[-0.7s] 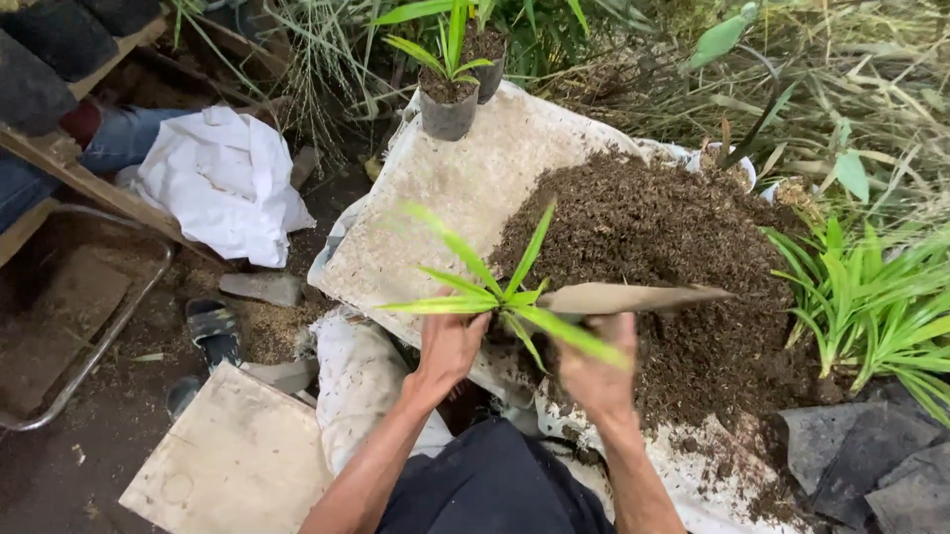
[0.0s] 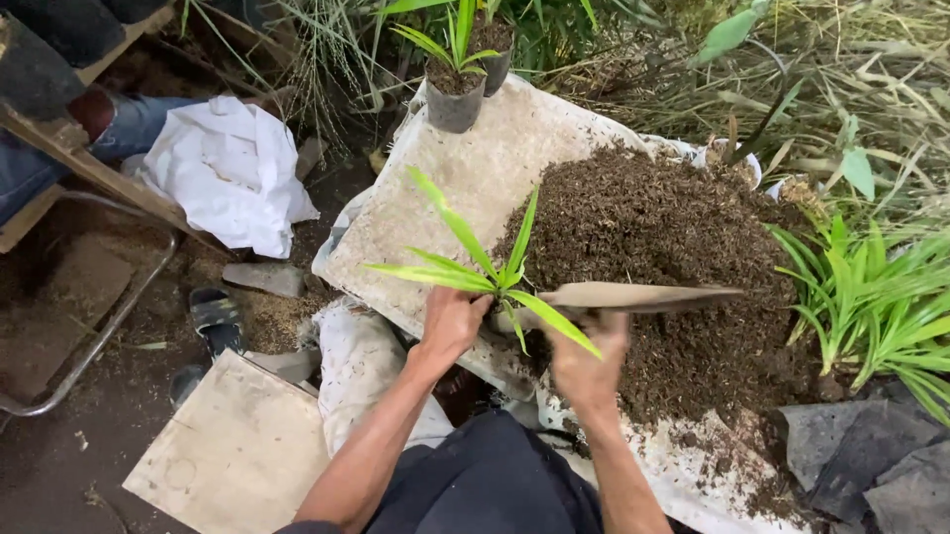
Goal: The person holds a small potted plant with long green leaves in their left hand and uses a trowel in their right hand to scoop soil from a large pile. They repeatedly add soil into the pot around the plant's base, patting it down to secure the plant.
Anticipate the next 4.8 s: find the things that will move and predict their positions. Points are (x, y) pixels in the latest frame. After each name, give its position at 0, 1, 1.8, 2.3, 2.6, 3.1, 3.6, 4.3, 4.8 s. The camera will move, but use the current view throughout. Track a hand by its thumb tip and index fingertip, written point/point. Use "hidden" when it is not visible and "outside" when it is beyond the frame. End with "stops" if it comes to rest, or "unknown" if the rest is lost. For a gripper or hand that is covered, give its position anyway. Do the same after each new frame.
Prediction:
metal garden trowel: (631, 298) (760, 281) (677, 364) (603, 330) (612, 317) (642, 252) (611, 307) (616, 262) (700, 300)
left hand: (498, 303)/(487, 313) (496, 305)/(491, 295) (508, 317)/(484, 326) (512, 319)/(496, 290) (514, 322)/(505, 265) (481, 309)/(489, 308) (477, 323)/(487, 319) (500, 295)/(495, 306) (486, 311)/(488, 279)
right hand: (540, 313)/(564, 284) (667, 311)/(729, 258) (682, 396)/(706, 369) (623, 369)/(637, 325) (619, 335)/(650, 293) (557, 267)/(577, 246) (528, 326)/(529, 348) (545, 282)/(569, 258) (606, 315)/(625, 312)

